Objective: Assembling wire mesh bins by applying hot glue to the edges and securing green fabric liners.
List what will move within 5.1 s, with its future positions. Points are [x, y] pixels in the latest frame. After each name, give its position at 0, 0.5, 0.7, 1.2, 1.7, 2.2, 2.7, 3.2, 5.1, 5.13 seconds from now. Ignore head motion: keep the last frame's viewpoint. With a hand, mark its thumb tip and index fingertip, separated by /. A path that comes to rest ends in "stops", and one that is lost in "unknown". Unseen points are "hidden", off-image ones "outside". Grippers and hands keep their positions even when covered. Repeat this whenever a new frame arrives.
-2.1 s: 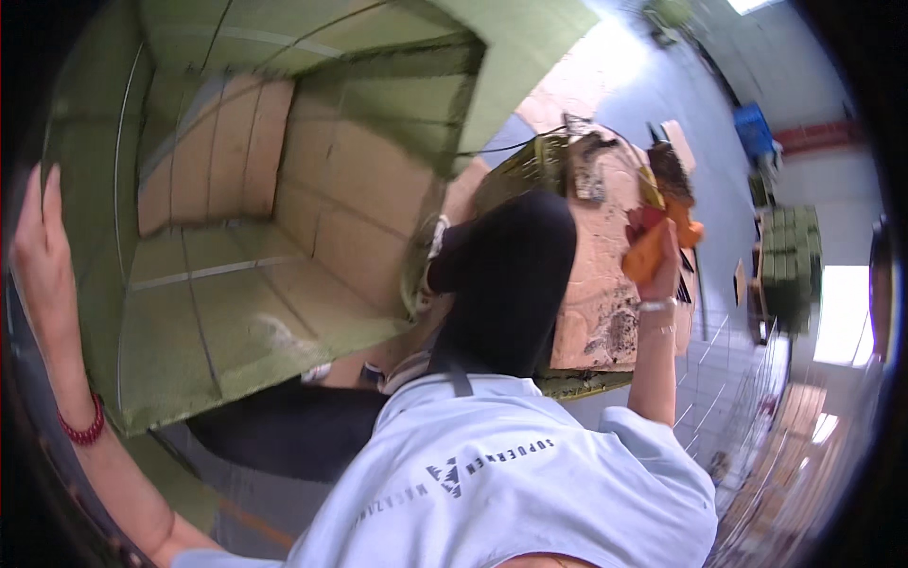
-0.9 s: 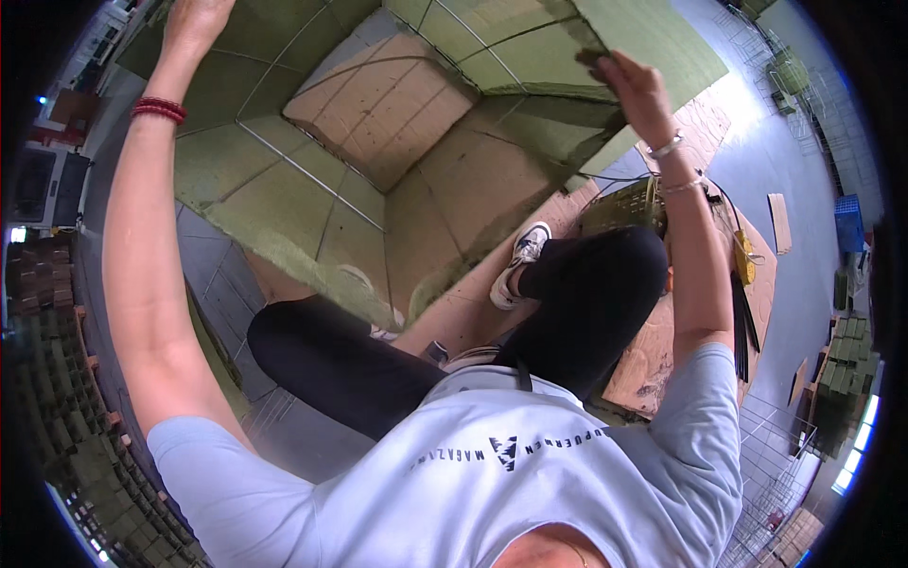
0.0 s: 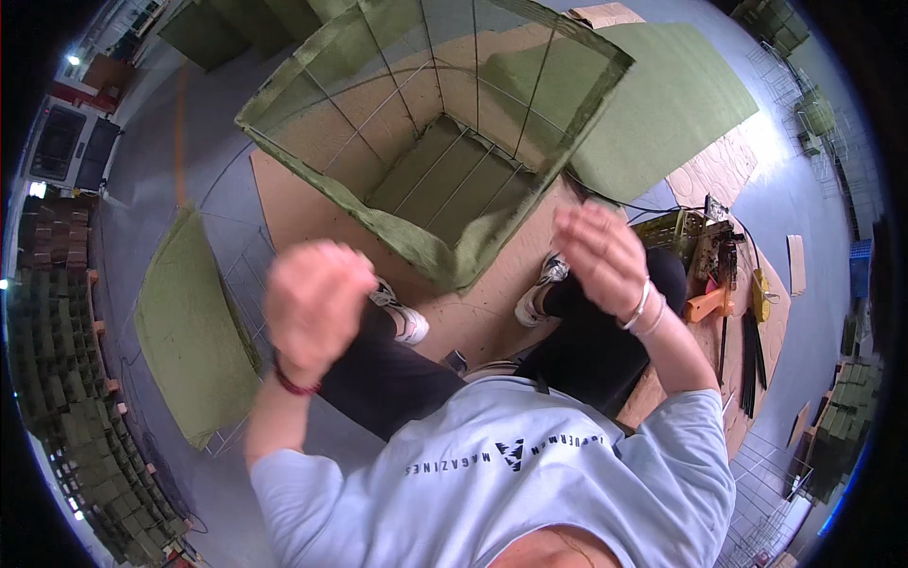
left hand: [364, 260]/[362, 253] [435, 292]/[440, 281] [439, 290]/[444, 274] [440, 296]/[441, 272] [428, 302]/[432, 217] [366, 234]/[346, 201] [342, 257]/[339, 250] [480, 312]/[459, 310] [629, 481]/[688, 259] [637, 472]/[690, 263]
right hand: [571, 246]/[560, 228] [515, 271]/[486, 246] [506, 262]/[478, 245] [494, 258]/[480, 242] [498, 256]/[473, 230] [504, 258]/[476, 223] [655, 183]/[654, 146] [620, 475]/[613, 485] [795, 328]/[752, 96] [806, 277]/[749, 92]

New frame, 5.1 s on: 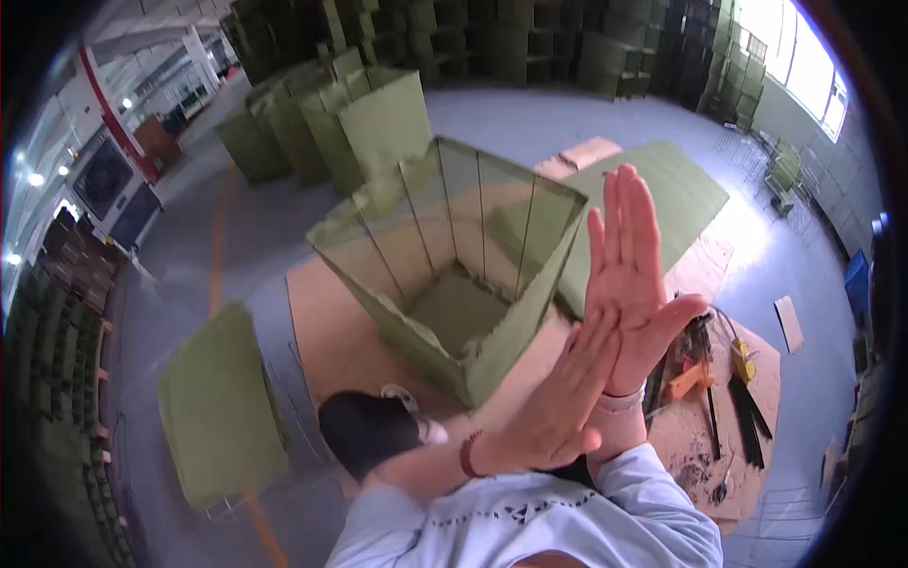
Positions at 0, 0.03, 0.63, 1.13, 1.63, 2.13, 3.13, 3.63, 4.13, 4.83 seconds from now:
left hand: [592, 425]/[599, 298] [600, 425]/[606, 304] [429, 332]/[433, 322] [439, 344]/[442, 335] [443, 371]/[448, 351] [443, 369]/[453, 341] [450, 372]/[449, 359] [464, 378]/[454, 359] [464, 379]/[456, 362] [435, 365]/[440, 342]
right hand: [689, 316]/[620, 202] [713, 294]/[634, 199] [546, 347]/[534, 328] [465, 348]/[475, 341] [475, 357]/[478, 356] [456, 302]/[456, 305] [579, 369]/[575, 368] [575, 374]/[571, 369] [568, 376]/[564, 371] [563, 382]/[558, 374]

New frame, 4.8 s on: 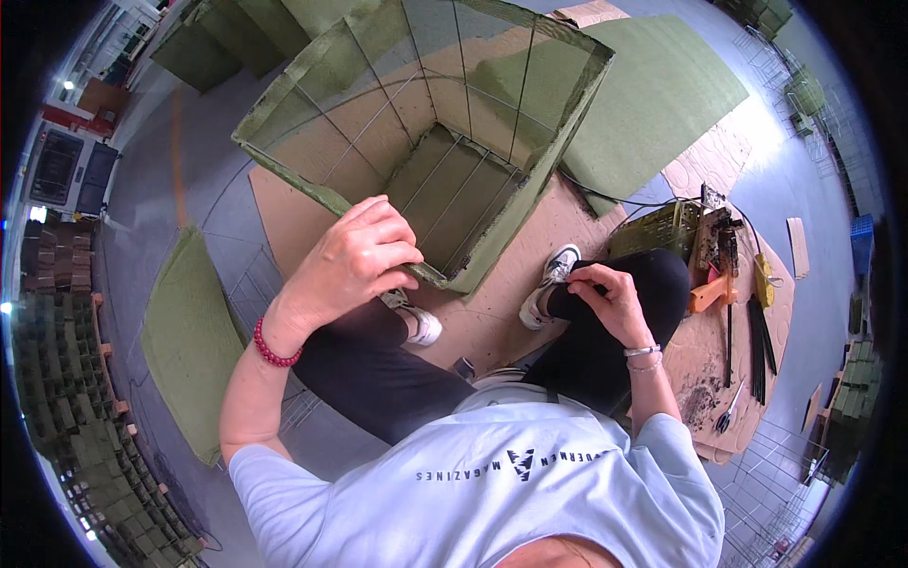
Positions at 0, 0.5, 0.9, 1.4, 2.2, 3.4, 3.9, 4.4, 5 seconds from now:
left hand: [409, 287]/[411, 258] [416, 286]/[429, 256] [434, 303]/[428, 278] [431, 293]/[421, 255] [357, 235]/[363, 221] [386, 272]/[395, 253] [402, 283]/[415, 242] [382, 258]/[384, 216] [424, 330]/[426, 220]

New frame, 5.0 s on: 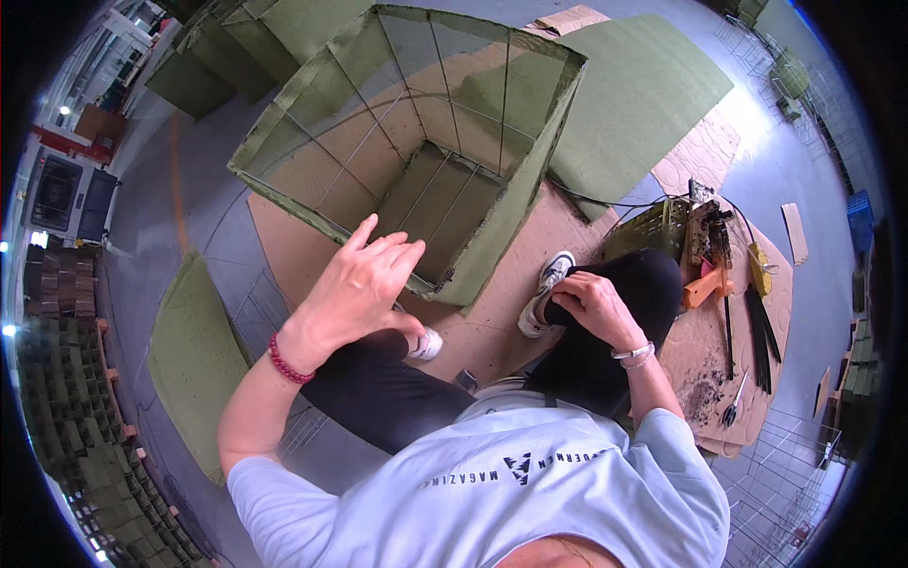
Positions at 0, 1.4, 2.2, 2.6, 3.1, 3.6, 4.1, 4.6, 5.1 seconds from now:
green fabric-lined wire mesh bin: [418, 153] [404, 165] [417, 196] [451, 246] [462, 255] [462, 259] [459, 248] [463, 255] [454, 238]
left hand: [419, 341]/[415, 237] [439, 330]/[415, 295] [433, 360]/[418, 333] [454, 383]/[460, 379] [466, 396]/[470, 395] [464, 390]/[470, 385] [449, 380]/[459, 367] [456, 395]/[470, 377] [442, 374]/[444, 361]
right hand: [560, 300]/[561, 295] [447, 210]/[506, 207] [485, 314]/[463, 300] [527, 361]/[503, 351] [534, 371]/[506, 368] [531, 363]/[504, 371] [524, 367]/[505, 360] [532, 368]/[516, 366] [517, 350]/[489, 325]

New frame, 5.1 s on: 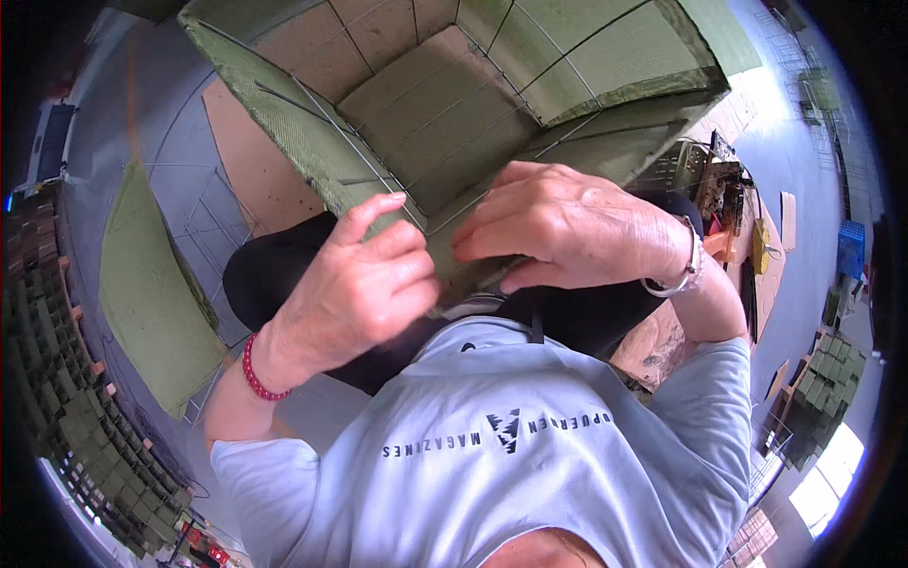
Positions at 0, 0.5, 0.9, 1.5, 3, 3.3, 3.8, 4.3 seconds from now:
green fabric-lined wire mesh bin: [447, 128] [420, 73] [423, 65] [417, 56] [444, 29] outside [453, 11] [449, 12]
left hand: [415, 307]/[419, 292] [389, 260]/[382, 233] [389, 251]/[385, 221] [387, 255]/[380, 230] [392, 248]/[374, 226] [370, 200]/[341, 172] [434, 173]/[435, 157] [459, 210]/[446, 167]
right hand: [516, 286]/[484, 250] [512, 268]/[522, 251] [458, 259]/[439, 243] [483, 215]/[455, 168] [509, 155]/[570, 135] [454, 17]/[521, 31] [538, 60]/[553, 47] [512, 56]/[547, 56]

